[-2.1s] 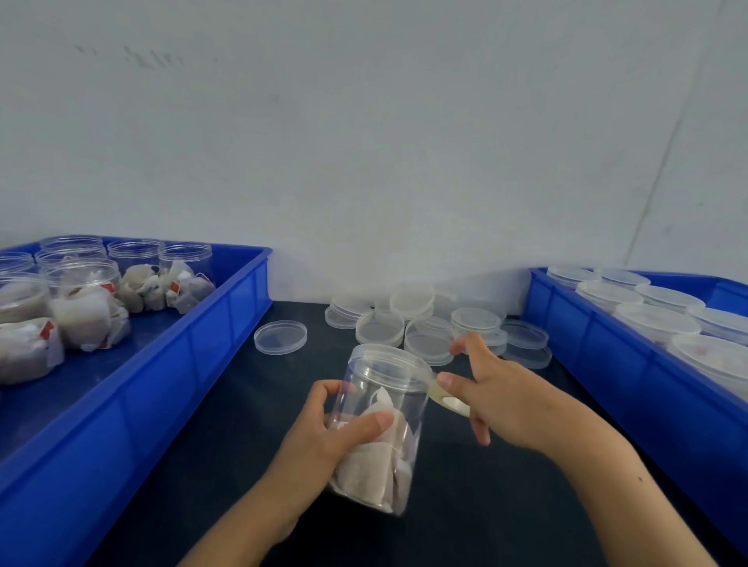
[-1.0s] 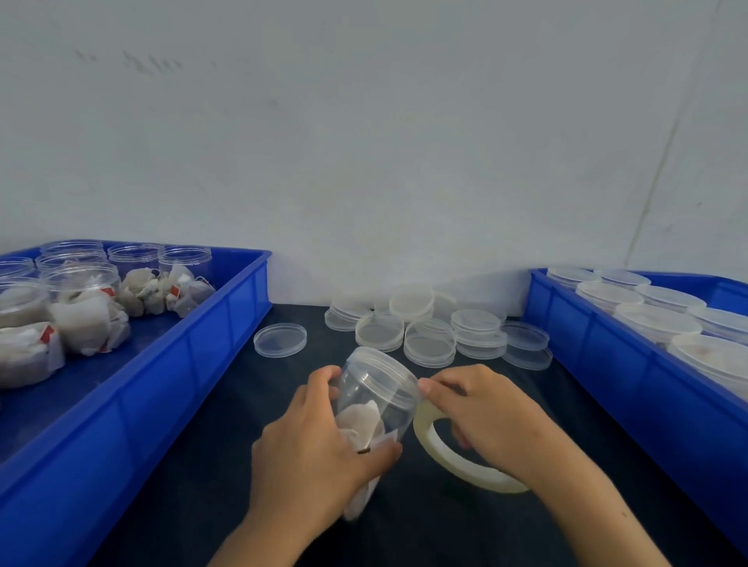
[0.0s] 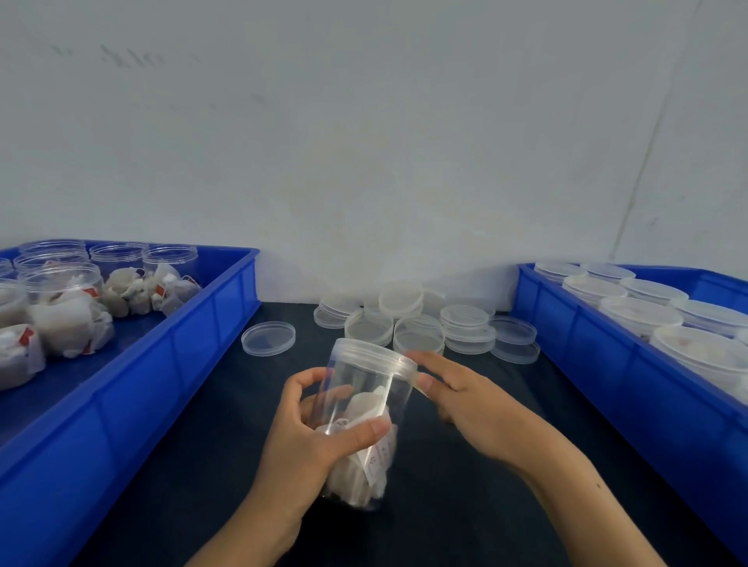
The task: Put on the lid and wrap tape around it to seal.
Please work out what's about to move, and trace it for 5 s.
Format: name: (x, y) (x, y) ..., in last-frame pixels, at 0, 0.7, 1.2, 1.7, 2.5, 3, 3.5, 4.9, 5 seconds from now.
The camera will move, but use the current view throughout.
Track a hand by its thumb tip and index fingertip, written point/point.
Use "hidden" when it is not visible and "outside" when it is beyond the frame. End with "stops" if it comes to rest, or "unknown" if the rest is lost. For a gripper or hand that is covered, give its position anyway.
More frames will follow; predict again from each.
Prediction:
clear lidded plastic cup of tea bags: (363, 423) (359, 411) (344, 417) (352, 426) (359, 412) (359, 418) (359, 423) (315, 427) (319, 427)
roll of clear tape: hidden hidden (412, 381) (415, 388) (422, 388) (426, 387) (428, 404) (401, 388) (390, 400)
left hand: (393, 438)/(344, 370) (414, 412)/(338, 354) (374, 416)/(329, 357) (369, 426)/(343, 372) (407, 436)/(329, 322) (387, 443)/(352, 353) (381, 453)/(352, 356) (362, 398)/(320, 351) (364, 400)/(319, 353)
right hand: (412, 369)/(392, 351) (407, 357)/(390, 335) (415, 366)/(412, 366) (409, 362)/(394, 351) (404, 363)/(395, 350) (423, 369)/(405, 358) (412, 370)/(390, 352) (365, 391)/(376, 366) (366, 390)/(376, 334)

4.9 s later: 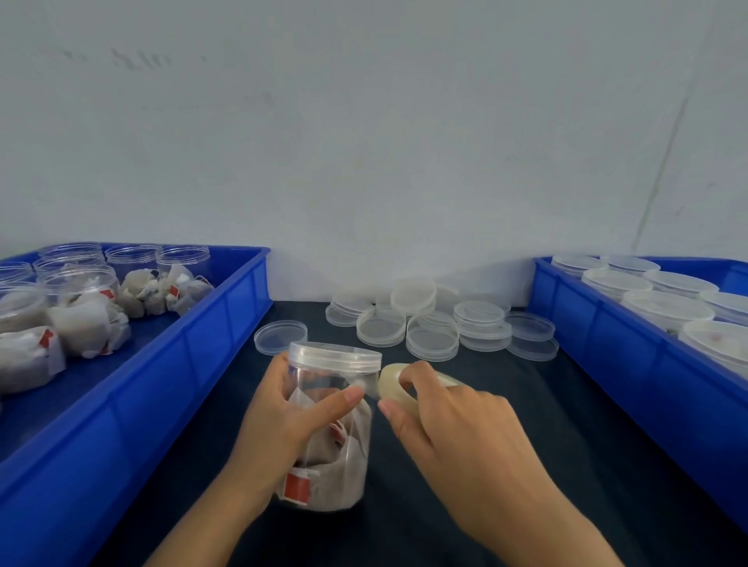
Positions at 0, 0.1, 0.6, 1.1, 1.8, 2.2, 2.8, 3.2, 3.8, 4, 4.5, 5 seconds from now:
clear lidded plastic cup of tea bags: (328, 428) (332, 428) (339, 427) (345, 429) (356, 427) (350, 424) (348, 423) (341, 421) (350, 433) (351, 436) (356, 440) (353, 422)
roll of clear tape: (416, 388) (405, 401) hidden hidden (415, 408) (421, 421) (430, 441) (436, 455) (441, 365) (440, 367) (425, 382) (416, 379)
left hand: (376, 399)/(332, 350) (378, 401)/(331, 353) (378, 413)/(335, 349) (379, 423)/(347, 349) (348, 366)/(348, 357) (318, 362)/(349, 346) (402, 416)/(335, 349) (381, 398)/(343, 344) (381, 394)/(351, 344) (380, 407)/(355, 349) (372, 416)/(354, 352) (337, 374)/(328, 316)
right hand: (378, 392)/(390, 365) (380, 390)/(389, 332) (401, 372)/(383, 366) (409, 371)/(389, 348) (407, 373)/(393, 324) (399, 374)/(387, 324) (403, 387)/(370, 333) (408, 386)/(448, 432) (427, 361)/(440, 390) (423, 368)/(440, 398) (419, 375)/(440, 413) (397, 374)/(434, 421)

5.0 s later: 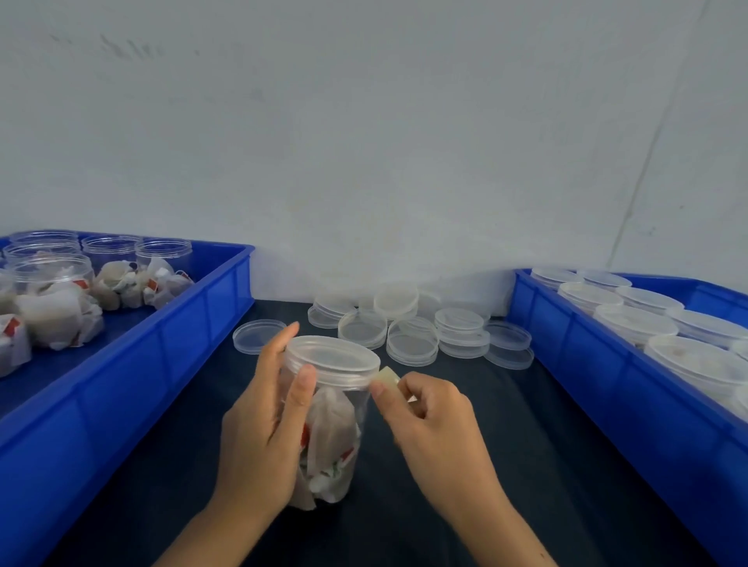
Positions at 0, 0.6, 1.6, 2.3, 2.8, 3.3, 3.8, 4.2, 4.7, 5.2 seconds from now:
clear lidded plastic cup of tea bags: (326, 421) (313, 424) (321, 424) (321, 402) (321, 408) (340, 402) (349, 396) (326, 388) (315, 398) (332, 408)
roll of clear tape: (392, 381) (387, 393) (387, 393) (388, 393) (425, 394) (408, 388) (463, 363) (393, 401) (360, 436) (390, 433)
left hand: (311, 372)/(306, 316) (362, 403)/(299, 336) (384, 422)/(320, 336) (398, 437)/(321, 336) (389, 412)/(316, 338) (404, 422)/(331, 344) (425, 437)/(347, 327) (392, 412)/(316, 318) (372, 395)/(299, 323) (384, 404)/(322, 327)
right hand: (373, 376)/(407, 423) (354, 393)/(393, 420) (375, 391)/(403, 432) (380, 411)/(385, 442) (388, 394)/(393, 420) (422, 419)/(416, 426) (476, 372)/(473, 397) (378, 393)/(403, 429) (361, 405)/(359, 401) (367, 376)/(361, 329)

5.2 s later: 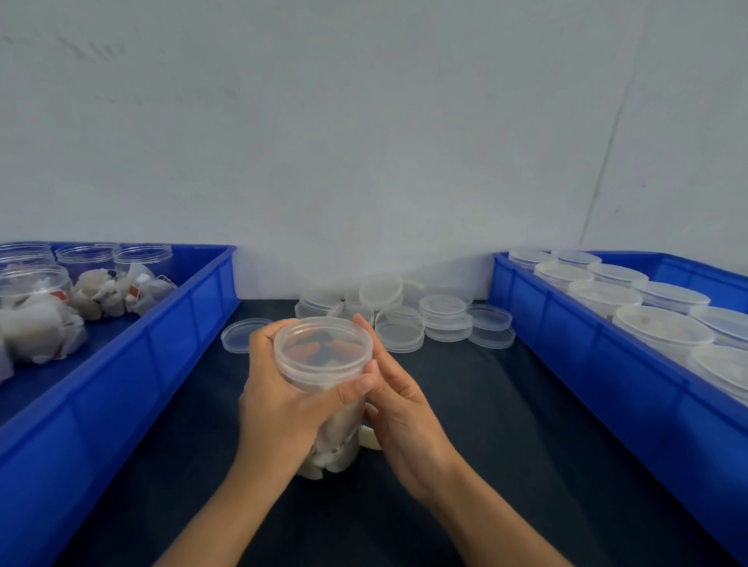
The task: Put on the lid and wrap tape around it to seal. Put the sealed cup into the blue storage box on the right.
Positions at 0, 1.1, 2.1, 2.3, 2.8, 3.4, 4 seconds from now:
clear lidded plastic cup of tea bags: (325, 395) (404, 380) outside outside outside outside hidden
left hand: (374, 387)/(310, 320) (428, 367)/(381, 305) outside outside outside outside (350, 400)/(355, 387)
right hand: (357, 363)/(348, 319) (378, 361)/(430, 274) outside outside outside outside (351, 389)/(318, 383)

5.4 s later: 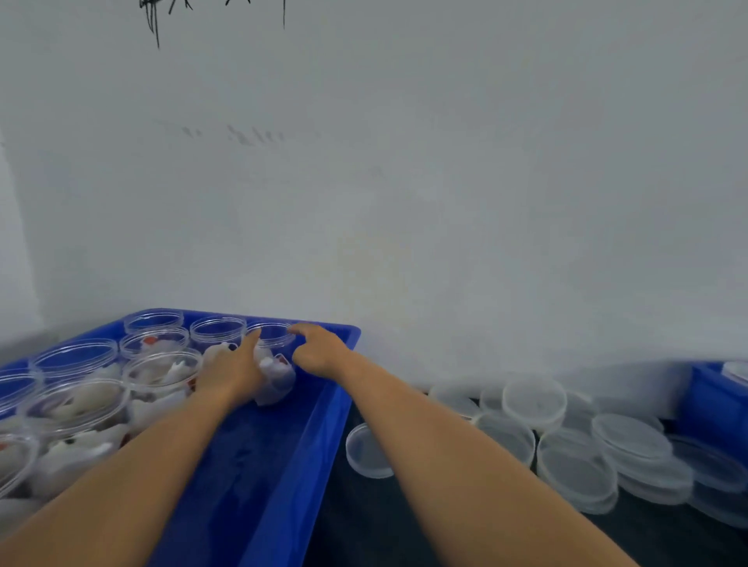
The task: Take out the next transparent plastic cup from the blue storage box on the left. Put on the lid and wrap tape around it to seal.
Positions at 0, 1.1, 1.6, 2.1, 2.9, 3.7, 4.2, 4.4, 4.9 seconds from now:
clear plastic cup of tea bags: (272, 364) (469, 428) outside (517, 565) outside outside outside outside outside
clear round plastic lid: (583, 465) (583, 465) (583, 465) (570, 457) (569, 467) (647, 543) outside outside outside
left hand: (261, 369)/(253, 326) (462, 370)/(407, 349) outside/(481, 487) outside/(451, 534) outside/(489, 526) outside outside/(522, 551) outside/(531, 562) outside
right hand: (301, 354)/(293, 327) (434, 390)/(485, 330) (502, 549)/(543, 464) (553, 461)/(566, 434) (536, 442)/(559, 395) (686, 561)/(644, 551) outside/(645, 509) outside/(653, 525) outside/(638, 529)

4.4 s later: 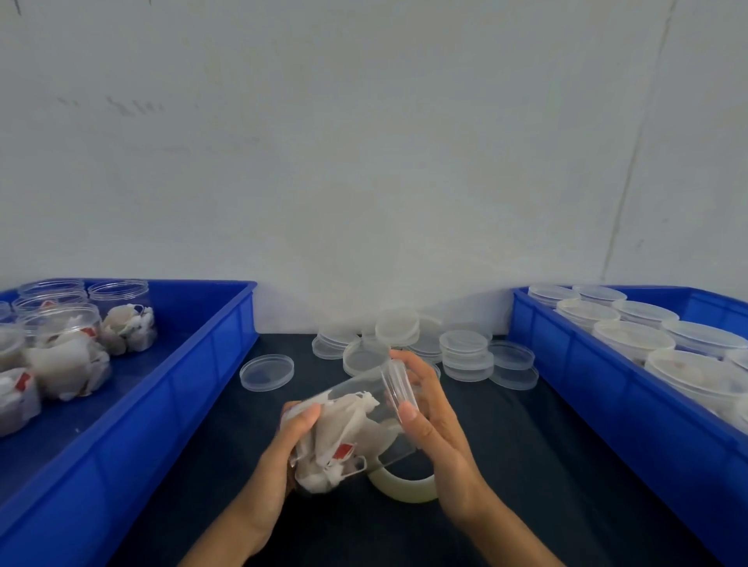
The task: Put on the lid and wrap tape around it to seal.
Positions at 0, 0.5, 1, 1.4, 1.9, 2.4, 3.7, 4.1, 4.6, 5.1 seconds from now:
roll of clear tape: (407, 468) (407, 468) (407, 468) (407, 468) (407, 468) (407, 468) (412, 481) (398, 475) (399, 487) (396, 450)
clear plastic cup of tea bags: (348, 430) (336, 438) (351, 431) (348, 425) (360, 432) (358, 426) (326, 411) stops
clear round plastic lid: (401, 396) (386, 410) (398, 392) (397, 391) (410, 395) (389, 385) (324, 377) stops
left hand: (328, 411)/(339, 404) (308, 399)/(352, 443) (331, 401)/(368, 426) (328, 402)/(351, 404) (342, 421)/(345, 395) (378, 489)/(337, 370) (390, 463)/(373, 423) (367, 441)/(366, 468) (380, 436)/(366, 440) (376, 435)/(357, 422)
right hand: (393, 408)/(387, 355) (378, 418)/(369, 354) (393, 392)/(372, 353) (386, 402)/(377, 345) (407, 376)/(389, 341) (364, 383)/(375, 346) (420, 442)/(390, 468) (419, 462)/(376, 460) (412, 453)/(397, 504) (439, 449)/(410, 463)

